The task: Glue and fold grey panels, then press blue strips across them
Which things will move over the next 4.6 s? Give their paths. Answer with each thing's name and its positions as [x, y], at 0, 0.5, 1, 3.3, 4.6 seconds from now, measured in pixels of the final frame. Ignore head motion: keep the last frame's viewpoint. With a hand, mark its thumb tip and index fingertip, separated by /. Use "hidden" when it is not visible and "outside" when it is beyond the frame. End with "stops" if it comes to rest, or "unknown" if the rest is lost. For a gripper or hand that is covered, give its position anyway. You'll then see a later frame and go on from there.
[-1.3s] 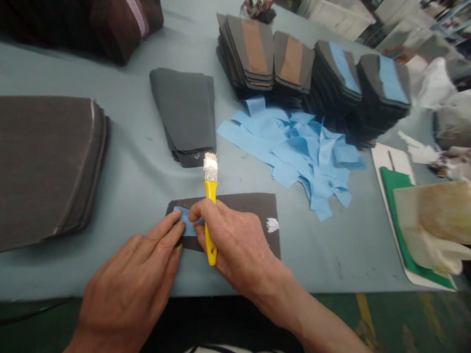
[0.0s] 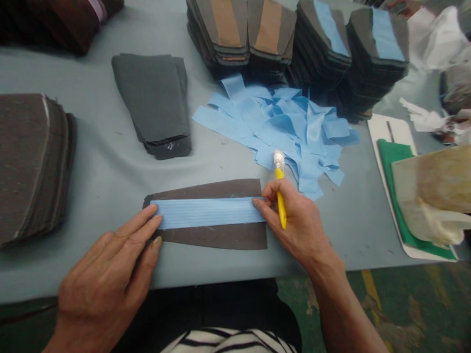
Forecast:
yellow-handled glue brush: [280, 189] [283, 191] [276, 194] [280, 177] [312, 132]
light blue fabric strip: [208, 213] [208, 213] [203, 214] [201, 220] [201, 220]
dark grey tapered panel: [152, 97] [152, 97] [152, 97] [150, 101] [211, 174]
left hand: [156, 245]/[165, 214] [156, 244]/[162, 213] [155, 244]/[163, 218] [163, 124]/[158, 115] [123, 163]/[155, 175]
right hand: [257, 201]/[265, 202] [259, 202]/[266, 203] [253, 209]/[252, 214] [257, 195]/[256, 193] [257, 171]/[278, 153]

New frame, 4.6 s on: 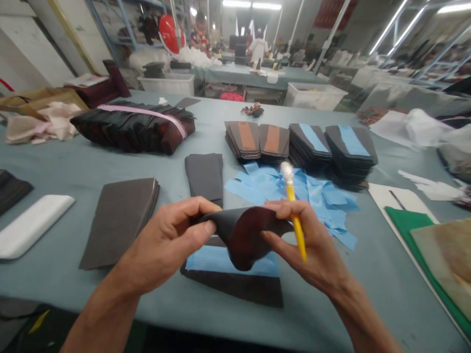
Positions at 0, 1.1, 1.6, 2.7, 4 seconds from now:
yellow-handled glue brush: [294, 210] [320, 237] [307, 291] [299, 305] [298, 241]
dark grey tapered panel: [243, 227] [239, 239] [236, 263] [242, 265] [239, 262]
left hand: [215, 221]/[221, 226] [208, 237]/[219, 228] [197, 249]/[208, 232] [211, 273]/[226, 266] [237, 285]/[236, 255]
right hand: [268, 228]/[278, 219] [291, 248]/[289, 259] [284, 301]/[276, 309] [275, 308]/[278, 319] [277, 245]/[280, 243]

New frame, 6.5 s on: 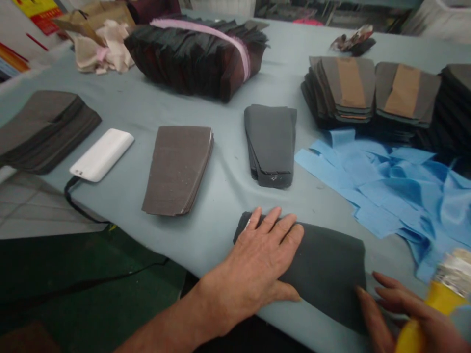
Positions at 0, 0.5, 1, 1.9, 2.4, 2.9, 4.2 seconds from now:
yellow-handled glue brush: [436, 306] [430, 304] [423, 301] [420, 299] hidden hidden [216, 200]
dark grey tapered panel: [309, 263] [298, 257] stops
left hand: [301, 300]/[305, 233] [251, 264]/[240, 216] [245, 261]/[240, 224] [244, 257]/[241, 224] [233, 267]/[234, 232] [137, 197]/[143, 178] [167, 190]/[180, 182]

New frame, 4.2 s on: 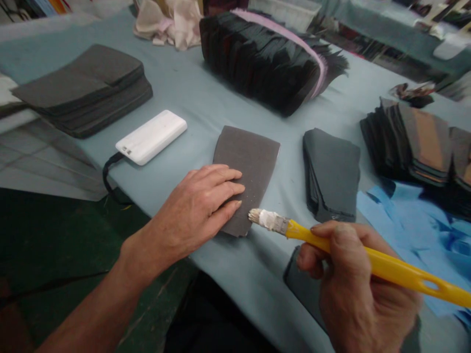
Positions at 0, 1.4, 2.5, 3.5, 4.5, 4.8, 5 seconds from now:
yellow-handled glue brush: [346, 251] [340, 239] [337, 173] [336, 131] [382, 129] [317, 155] [282, 170]
left hand: [237, 200]/[245, 193] [236, 200]/[244, 191] [234, 200]/[244, 190] [227, 207]/[242, 191] [233, 197]/[246, 191] [282, 253]/[275, 218] [289, 252]/[279, 209]
right hand: [334, 217]/[314, 234] [335, 206]/[307, 234] [332, 143]/[311, 175] [329, 107]/[313, 137] [375, 90]/[349, 131] [329, 124]/[310, 152] [269, 131]/[270, 179]

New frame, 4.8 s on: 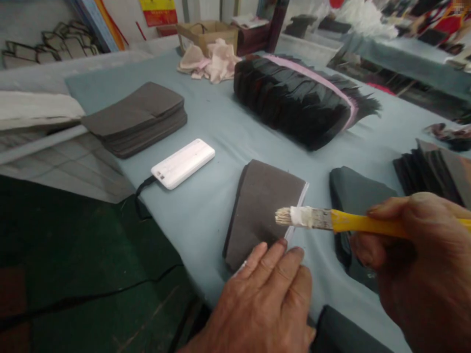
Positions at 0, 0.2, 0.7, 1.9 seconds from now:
yellow-handled glue brush: [372, 225] [341, 250] [301, 266] [283, 174]
left hand: [316, 321]/[307, 271] [325, 321]/[311, 262] [309, 301]/[317, 264] [293, 283]/[301, 257]
right hand: [389, 196]/[361, 217] [330, 209]/[319, 246] [264, 236]/[269, 281] [268, 154]/[266, 184]

